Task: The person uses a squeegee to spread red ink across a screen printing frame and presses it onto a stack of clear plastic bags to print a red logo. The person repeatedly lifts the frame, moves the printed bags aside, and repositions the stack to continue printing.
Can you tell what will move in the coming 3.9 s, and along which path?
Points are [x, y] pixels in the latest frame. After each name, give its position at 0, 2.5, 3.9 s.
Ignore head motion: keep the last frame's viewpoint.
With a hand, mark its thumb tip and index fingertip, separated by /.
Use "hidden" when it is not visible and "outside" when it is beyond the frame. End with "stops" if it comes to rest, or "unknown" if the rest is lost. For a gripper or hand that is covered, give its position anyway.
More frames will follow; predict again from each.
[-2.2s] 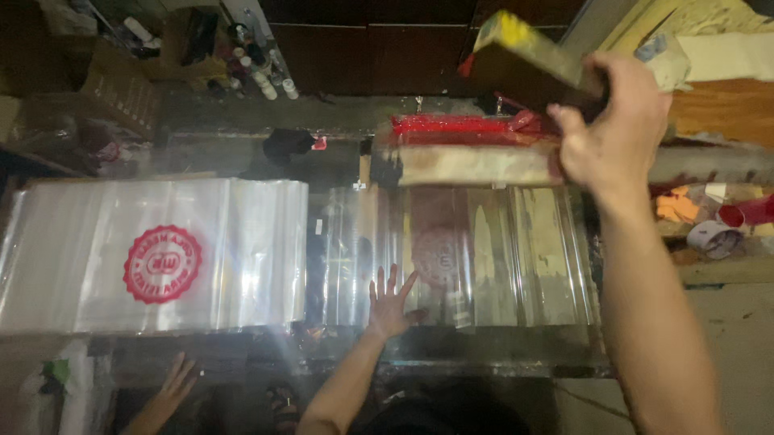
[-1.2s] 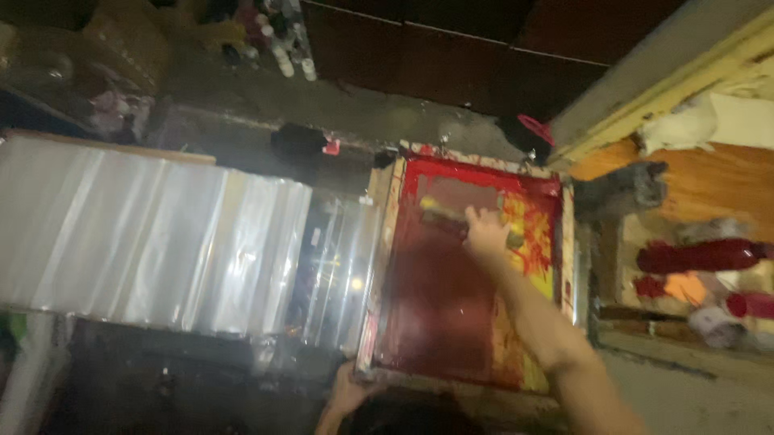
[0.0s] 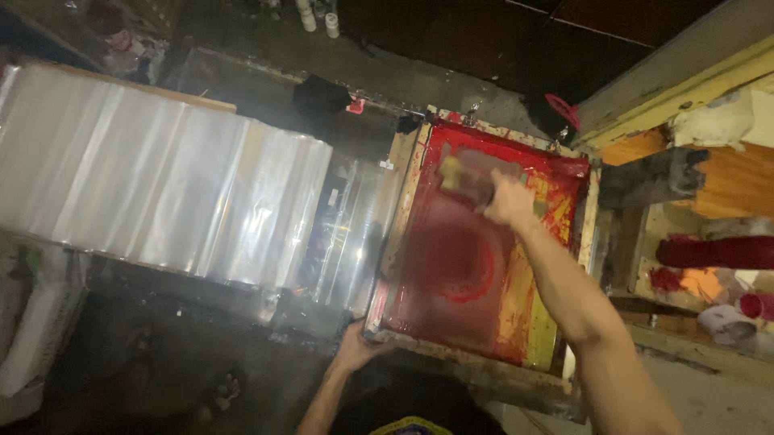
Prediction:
wooden squeegee: [484, 187] [764, 98] [486, 178]
wooden screen printing frame with red ink: [484, 248] [674, 147] [481, 253]
clear plastic bag: hidden [173, 193] [346, 230]
left hand: [396, 344]/[386, 330] [285, 221]/[289, 192] [398, 345]/[390, 325]
right hand: [476, 211]/[491, 181] [730, 88]/outside [479, 199]/[490, 174]

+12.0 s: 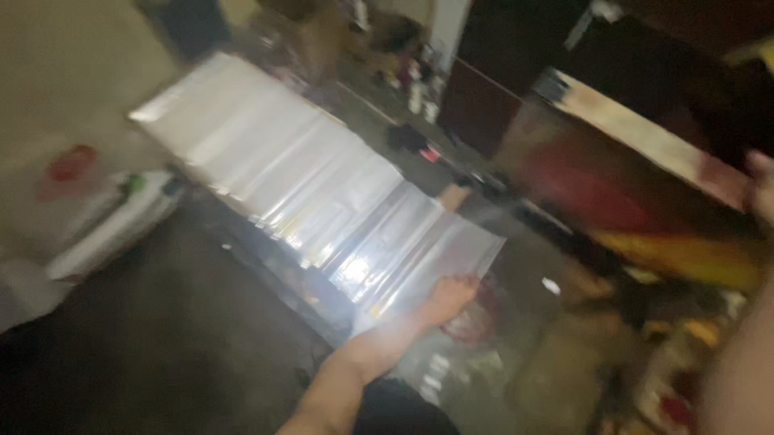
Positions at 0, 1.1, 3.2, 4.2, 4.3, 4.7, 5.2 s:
wooden squeegee: hidden [745, 160] [736, 153] [696, 237] [689, 254] [673, 256] [570, 342]
wooden screen printing frame with red ink: [635, 181] [659, 229] [664, 225] [615, 257] [606, 266] [591, 262] [542, 285]
clear plastic bag: [381, 248] [452, 315] [446, 308] [460, 304] [459, 307] [463, 307] [389, 245]
left hand: [465, 289]/[473, 282] [579, 408]/[578, 375] [426, 400]/[423, 387] [460, 353]/[477, 326] [461, 357]/[478, 326] [456, 362]/[480, 327] [425, 327]/[422, 301]
right hand: [737, 170]/[752, 149] [735, 210]/outside [725, 204]/outside [688, 270]/[744, 251] [675, 288]/[726, 262] [670, 305]/[711, 270] [577, 380]/[592, 356]

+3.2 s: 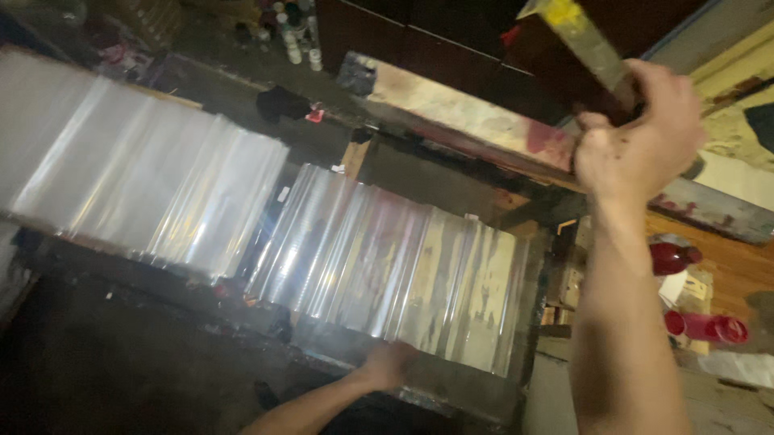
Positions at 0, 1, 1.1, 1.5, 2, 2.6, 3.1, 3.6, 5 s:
wooden squeegee: [578, 58] [560, 158] [559, 175] [546, 181] [483, 285] [442, 169] [398, 306] stops
wooden screen printing frame with red ink: [532, 151] [496, 197] [493, 206] [479, 205] [447, 236] [428, 262] [425, 253] stops
clear plastic bag: [387, 268] [395, 263] [396, 266] [400, 264] [301, 232] stops
left hand: [389, 363]/[383, 352] [403, 315]/[412, 283] [405, 317]/[414, 282] [404, 322]/[417, 281] [352, 312]/[344, 284] [303, 314]/[306, 324] [298, 308]/[308, 320] [301, 315]/[311, 303] [316, 310]/[322, 306]
right hand: [579, 116]/[618, 72] [557, 195]/[602, 161] [554, 213]/[589, 175] [553, 231]/[579, 187] [496, 319]/[503, 294] [440, 179]/[441, 163] [405, 320]/[399, 296] [408, 310]/[397, 288] [402, 308]/[404, 284]

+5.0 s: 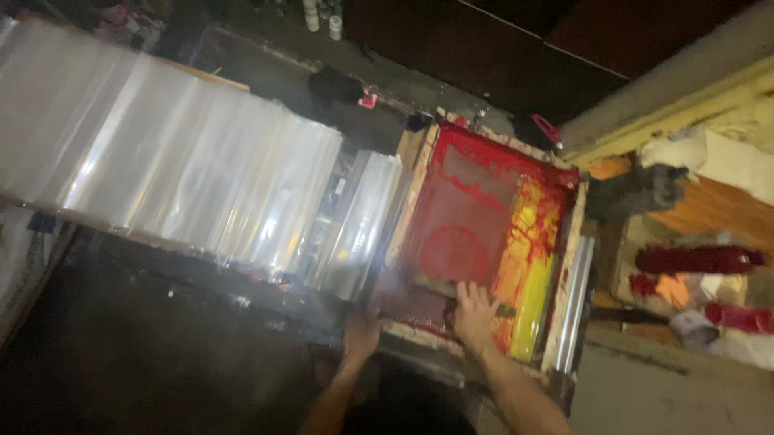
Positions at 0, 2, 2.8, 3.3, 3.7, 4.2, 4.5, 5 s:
wooden squeegee: [460, 296] outside outside [759, 70] [751, 76] [743, 94] [524, 324] [499, 156]
wooden screen printing frame with red ink: [481, 242] [691, 150] [683, 161] [689, 169] [677, 154] [674, 178] [525, 239] [476, 248]
clear plastic bag: [360, 227] [473, 256] [208, 261] [208, 261] [208, 261] hidden hidden hidden
clear plastic bag: hidden hidden [468, 280] [460, 268] [451, 264] [448, 262] [354, 230] [354, 230]
left hand: [374, 303]/[376, 297] [459, 265]/[467, 266] [67, 209]/[46, 198] [408, 343]/[411, 331] [455, 375]/[471, 348] [446, 357]/[458, 345] [413, 326]/[408, 279] [363, 305]/[361, 310]
right hand: [460, 300]/[463, 277] outside [761, 106]/outside [748, 109]/outside [753, 103]/outside [735, 138]/outside [553, 338]/[567, 321] [492, 170]/[503, 151]

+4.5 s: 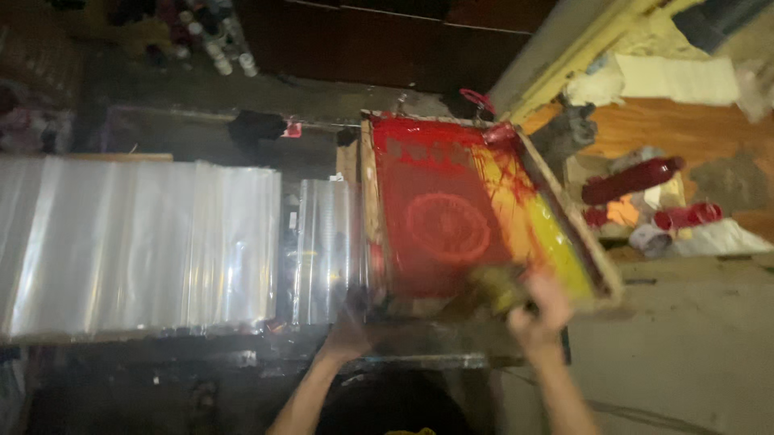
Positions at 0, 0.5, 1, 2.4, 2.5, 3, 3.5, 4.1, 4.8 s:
wooden squeegee: [496, 294] [434, 146] [428, 233] [478, 298] [499, 270] [589, 48] [599, 49] [561, 59] [503, 258]
wooden screen printing frame with red ink: [472, 217] [443, 235] [447, 233] [460, 232] [479, 226] [552, 122] [554, 97] [569, 145] [496, 230]
clear plastic bag: [329, 251] [329, 251] [329, 251] [329, 251] [329, 251] [420, 259] [424, 255] [418, 288] [418, 288]
clear plastic bag: hidden hidden hidden hidden hidden hidden hidden [75, 294] [398, 296]
left hand: [399, 330]/[382, 288] [355, 325]/[355, 329] [357, 327]/[358, 323] [360, 313]/[361, 303] [359, 284]/[369, 294] [319, 223]/[304, 200] [322, 224]/[319, 216] [236, 256]/[208, 226] [382, 343]/[373, 332]
right hand: [523, 298]/[531, 278] [432, 161]/[435, 140] [429, 252]/[430, 225] [492, 310]/[485, 282] [521, 288]/[530, 257] [600, 66]/[626, 32] [595, 44]/[645, 18] [566, 99]/[603, 57] [532, 277]/[536, 253]

